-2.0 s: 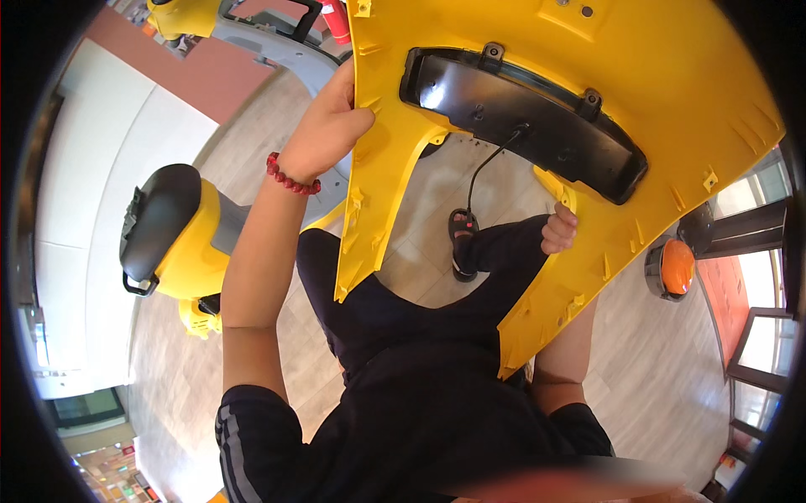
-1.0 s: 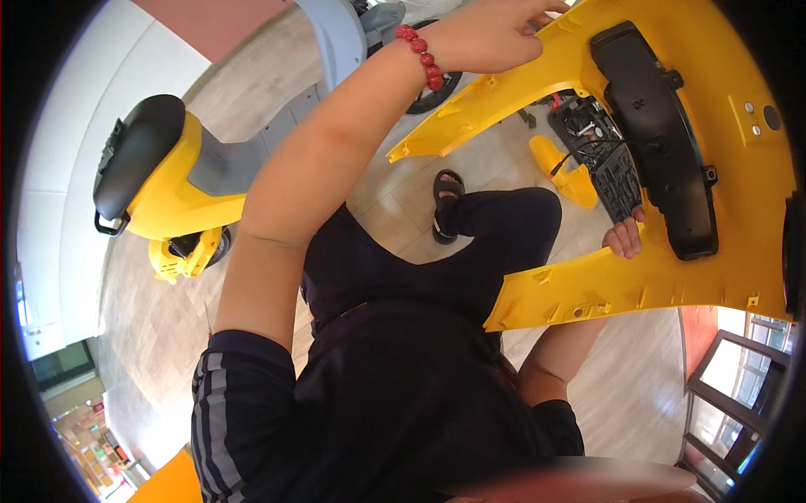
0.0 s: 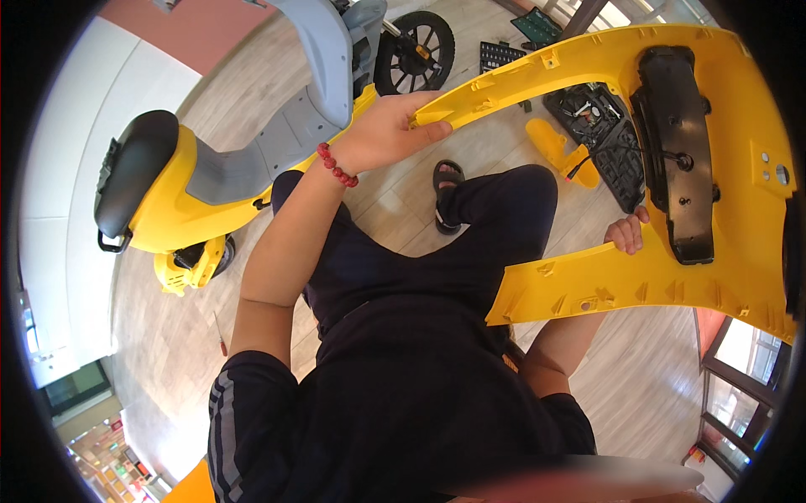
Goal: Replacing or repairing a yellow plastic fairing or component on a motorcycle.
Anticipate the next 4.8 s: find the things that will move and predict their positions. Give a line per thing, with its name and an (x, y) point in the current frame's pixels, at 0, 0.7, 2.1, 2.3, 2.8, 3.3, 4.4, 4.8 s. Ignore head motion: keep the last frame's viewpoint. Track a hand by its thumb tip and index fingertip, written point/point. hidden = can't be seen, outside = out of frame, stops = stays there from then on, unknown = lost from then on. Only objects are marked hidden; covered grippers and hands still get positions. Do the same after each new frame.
yellow plastic front fairing with black headlight: (709, 148) (689, 148) (657, 120) (648, 118) (623, 125) (623, 131) (665, 157) (676, 174)
left hand: (446, 128)/(451, 111) (435, 165)/(451, 139) (433, 191)/(446, 166) (432, 194)/(445, 172) (439, 198)/(450, 179) (431, 199)/(440, 184) (440, 137)/(460, 118) (481, 126)/(498, 116)
right hand: (657, 228)/(647, 221) (646, 228)/(637, 226) (637, 203)/(628, 205) (633, 202)/(625, 205) (622, 210)/(613, 215) (616, 209)/(609, 211) (627, 225)/(615, 222) (637, 238)/(628, 236)

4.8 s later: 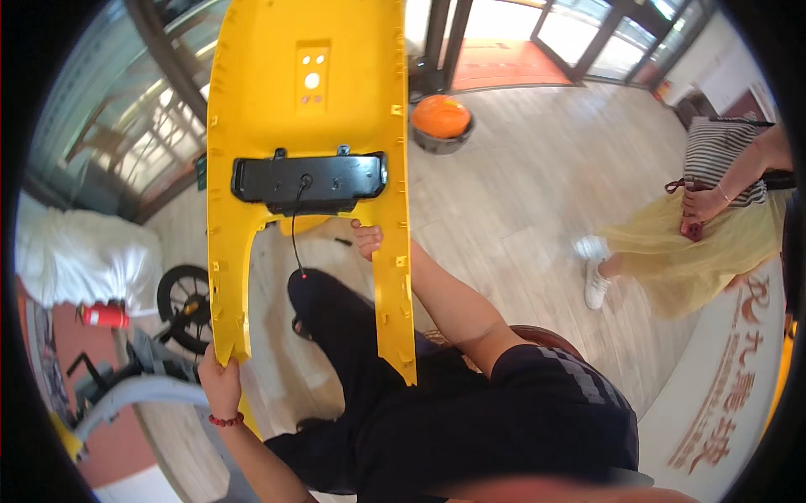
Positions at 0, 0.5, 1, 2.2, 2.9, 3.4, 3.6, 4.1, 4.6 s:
yellow plastic front fairing with black headlight: (310, 151) (433, 142) (448, 192) (454, 226) (448, 206) stops
left hand: (230, 356)/(226, 337) (275, 269)/(266, 243) (243, 377)/(242, 368) (278, 387)/(278, 382) (238, 366)/(239, 370) (220, 364)/(216, 368) (224, 370)/(221, 373) (236, 369)/(233, 372) (292, 352)/(294, 353)
right hand: (374, 203)/(364, 220) (461, 207)/(449, 218) (468, 233)/(458, 236) (483, 266)/(479, 260) (481, 292)/(490, 297) (470, 293)/(479, 296) (471, 292)/(480, 295) (434, 314)/(442, 316) (414, 292)/(420, 292)

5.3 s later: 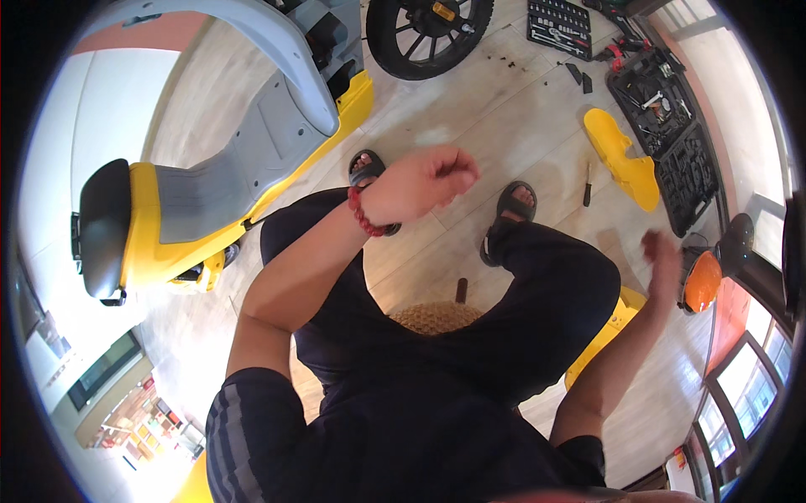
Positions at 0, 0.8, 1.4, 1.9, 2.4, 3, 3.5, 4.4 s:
yellow plastic front fairing with black headlight: (622, 314) (622, 314) (622, 314) (622, 314) (603, 325) (603, 314) (626, 318) (672, 243)
small metal clip nut: hidden (459, 120) (471, 101) (568, 64) hidden hidden hidden hidden
left hand: (469, 183)/(474, 181) (460, 120)/(468, 114) (450, 106)/(461, 92) (447, 109)/(460, 101) (447, 134)/(453, 131) (390, 165)/(395, 160) (408, 161)/(416, 155) (546, 265)/(584, 202)
right hand: (661, 234)/(647, 236) (461, 130)/(461, 113) (475, 108)/(471, 93) (586, 77)/(572, 69) (624, 353)/(621, 351) (564, 337)/(557, 330) (601, 352)/(602, 345) (619, 414)/(626, 391)

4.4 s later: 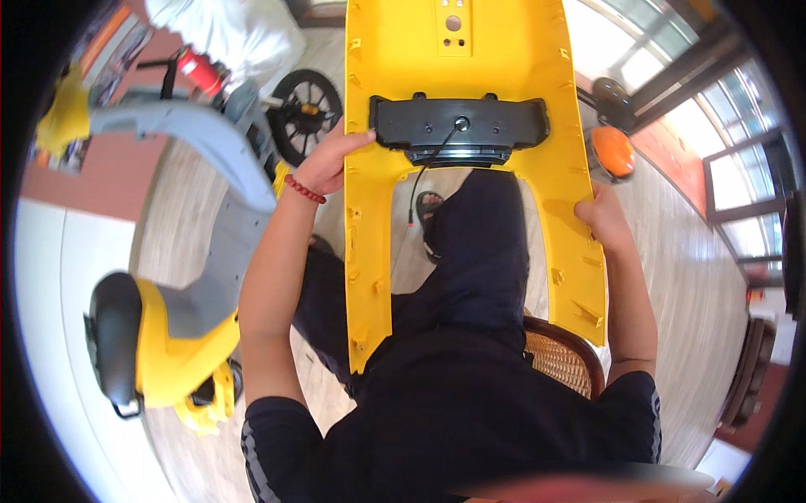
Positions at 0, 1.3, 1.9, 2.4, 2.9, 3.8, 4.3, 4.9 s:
yellow plastic front fairing with black headlight: (456, 93) (426, 125) (407, 111) (459, 98) (453, 101) (454, 128) (454, 128) (384, 207)
small metal clip nut: hidden hidden (411, 112) (354, 106) (356, 105) (340, 117) (336, 118) hidden
left hand: (376, 130)/(388, 112) (359, 210)/(353, 153) (362, 210)/(362, 149) (361, 208)/(359, 148) (363, 208)/(360, 148) (355, 218)/(362, 170) (353, 216)/(364, 180) (360, 209)/(362, 163)
right hand: (576, 210)/(565, 198) (555, 228)/(551, 213) (412, 107)/(402, 103) (357, 102)/(356, 97) (357, 102)/(360, 100) (346, 113)/(342, 115) (340, 113)/(336, 115) (355, 101)/(353, 103)

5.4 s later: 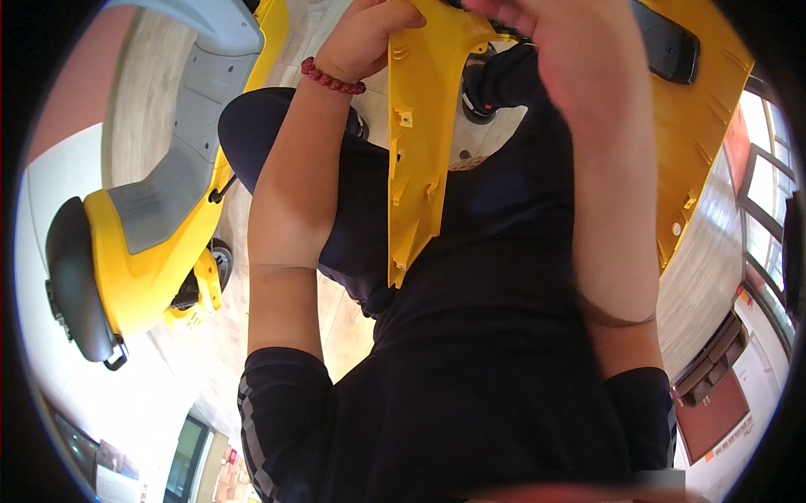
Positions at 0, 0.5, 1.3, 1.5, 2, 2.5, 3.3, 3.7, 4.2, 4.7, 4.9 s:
yellow plastic front fairing with black headlight: (435, 57) (419, 73) (425, 27) (423, 33) (443, 38) (433, 66) (433, 70) (432, 66) (434, 68) (427, 75) (424, 85)
small metal clip nut: hidden (474, 58) (454, 67) (460, 65) (446, 77) (422, 124) (413, 130) (407, 130) (412, 130) (421, 124) (446, 108)
left hand: (420, 14)/outside (389, 18)/outside (385, 25)/outside (386, 31)/outside (423, 21)/outside (418, 18)/outside (414, 22)/outside (411, 24)/outside (416, 22)/outside (412, 18)/outside (412, 12)/outside
right hand: outside (489, 60)/(485, 56) (462, 71)/(460, 62) (474, 73)/(468, 61) (457, 80)/(451, 69) (433, 125)/(430, 117) (420, 136)/(419, 129) (411, 136)/(414, 131) (422, 138)/(420, 128) (433, 126)/(423, 119) (458, 106)/(442, 95)

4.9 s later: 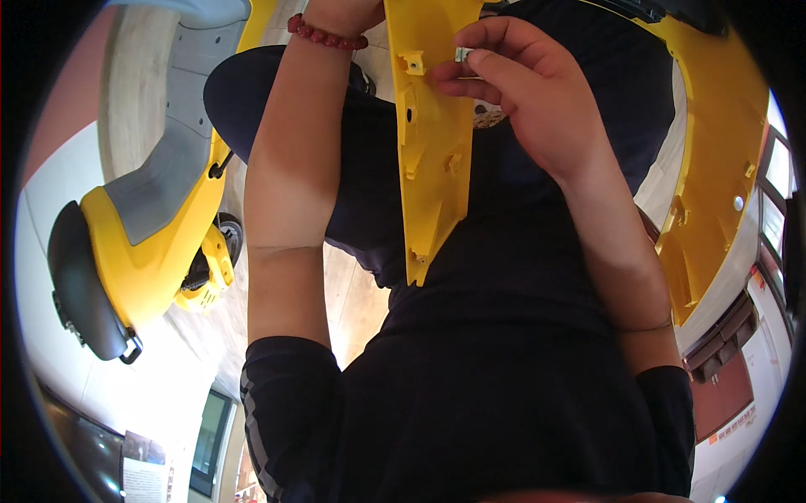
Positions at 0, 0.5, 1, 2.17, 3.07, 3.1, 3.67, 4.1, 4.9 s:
small metal clip nut: (463, 55) (501, 43) (499, 36) hidden hidden hidden hidden hidden hidden
right hand: (478, 52)/(457, 40) (507, 34)/(493, 23) (522, 39)/(502, 23) unknown

